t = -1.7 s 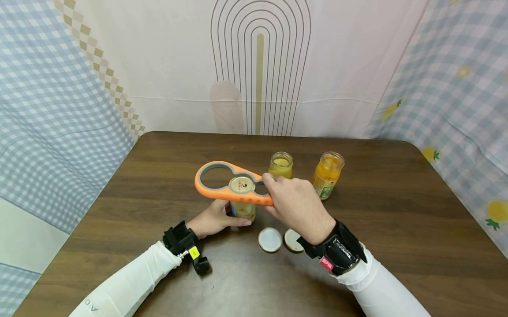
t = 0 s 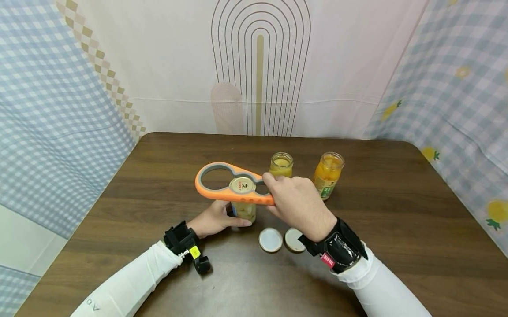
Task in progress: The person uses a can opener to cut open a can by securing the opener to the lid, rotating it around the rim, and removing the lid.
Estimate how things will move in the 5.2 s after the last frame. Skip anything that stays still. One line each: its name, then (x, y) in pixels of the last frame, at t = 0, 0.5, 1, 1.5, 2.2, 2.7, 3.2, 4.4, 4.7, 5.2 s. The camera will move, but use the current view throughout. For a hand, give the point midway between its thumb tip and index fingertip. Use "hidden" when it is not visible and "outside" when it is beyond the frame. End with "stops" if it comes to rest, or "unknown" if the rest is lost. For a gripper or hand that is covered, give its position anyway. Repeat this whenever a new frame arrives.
orange and gray jar opener: (236, 185) (236, 187) (236, 188) (236, 191) (236, 195) (235, 198) (235, 200) (233, 208) stops
glass jar of pale fruit: (245, 209) (245, 211) (245, 212) (245, 215) (245, 218) (244, 220) (244, 222) (243, 225) stops
gold jar lid with white underside: (242, 185) (242, 187) (243, 188) (242, 191) (243, 194) (242, 197) (242, 199) (241, 203) stops
left hand: (254, 208) (254, 209) (255, 211) (259, 215) (257, 217) (258, 218) (257, 219) (256, 230) stops

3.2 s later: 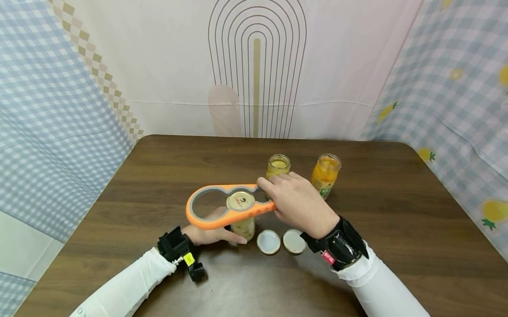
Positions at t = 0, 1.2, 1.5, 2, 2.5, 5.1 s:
orange and gray jar opener: (233, 203) (231, 210) (231, 211) (230, 212) (230, 214) (232, 217)
left hand: (255, 221) (254, 232) stops
right hand: (272, 194) (268, 189) (266, 189) (263, 186) (260, 186) (253, 175)

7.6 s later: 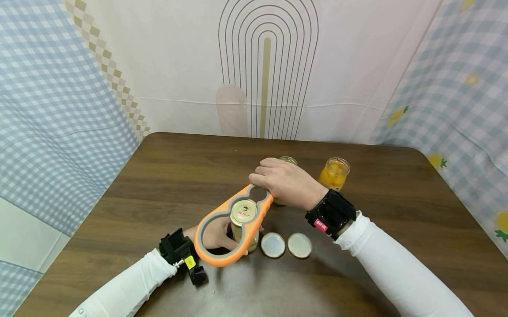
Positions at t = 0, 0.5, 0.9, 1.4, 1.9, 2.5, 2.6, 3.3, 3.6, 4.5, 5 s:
orange and gray jar opener: (237, 218) (235, 217) (236, 212) (237, 213) (239, 204) (246, 191) (247, 190) (256, 187) (260, 183) (264, 176) (266, 171)
gold jar lid with white underside: (244, 210) (242, 210) (245, 206) (247, 206) (248, 201) (254, 199) (256, 199) (264, 195) (268, 191) (272, 181) (275, 175)
right hand: (263, 180) (263, 188) (269, 190) (277, 193) (274, 190) (278, 196) (279, 196) (285, 197) (288, 195) (289, 194) (292, 189)

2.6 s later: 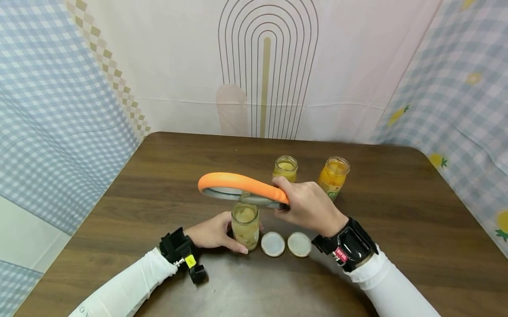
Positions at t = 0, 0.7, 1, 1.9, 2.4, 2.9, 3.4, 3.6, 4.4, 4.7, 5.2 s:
orange and gray jar opener: (246, 190) (255, 187) (259, 183) (264, 176) (266, 171) (269, 176) (272, 176) stops
gold jar lid with white underside: (256, 199) (264, 195) (268, 191) (272, 181) (275, 175) (277, 178) (279, 178) (279, 180) (280, 181) (281, 180) (283, 177)
right hand: (278, 196) (285, 197) (288, 195) (289, 194) (292, 189) (298, 192) (300, 190) (300, 190) (301, 190) (302, 188) (304, 185)

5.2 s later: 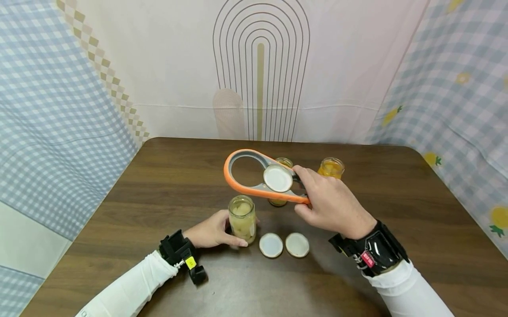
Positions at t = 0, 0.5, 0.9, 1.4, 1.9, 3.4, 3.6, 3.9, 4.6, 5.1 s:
orange and gray jar opener: (269, 178) (269, 184) (269, 186) (265, 205) (264, 207) (260, 215) stops
glass jar of pale fruit: (242, 220) (242, 220) (241, 216) (240, 213) (240, 208) (242, 190) (243, 188) (244, 186) (244, 182) (243, 180)
gold jar lid with white underside: (278, 178) (280, 183) (280, 186) (275, 200) (272, 204) (268, 211) stops
left hand: (254, 232) (254, 231) (251, 228) (251, 215) (252, 210) (252, 207) (252, 205) (251, 202) (251, 196) (251, 190)
right hand: (299, 185) (302, 188) (305, 187) (299, 195) (298, 198) (294, 203) unknown

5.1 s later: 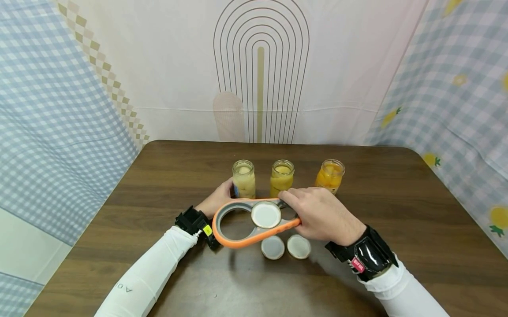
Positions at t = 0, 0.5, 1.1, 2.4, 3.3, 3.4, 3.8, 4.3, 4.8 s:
orange and gray jar opener: (259, 219) (257, 223) (256, 228) (250, 237) (248, 239) stops
gold jar lid with white underside: (266, 215) (264, 219) (262, 224) (254, 232) (252, 236) (252, 236) (250, 236) stops
left hand: (252, 191) (252, 188) (249, 187) (240, 186) stops
right hand: (291, 207) (290, 212) (289, 218) (279, 226) (277, 231) (276, 231) (275, 232) (275, 238) (274, 242)

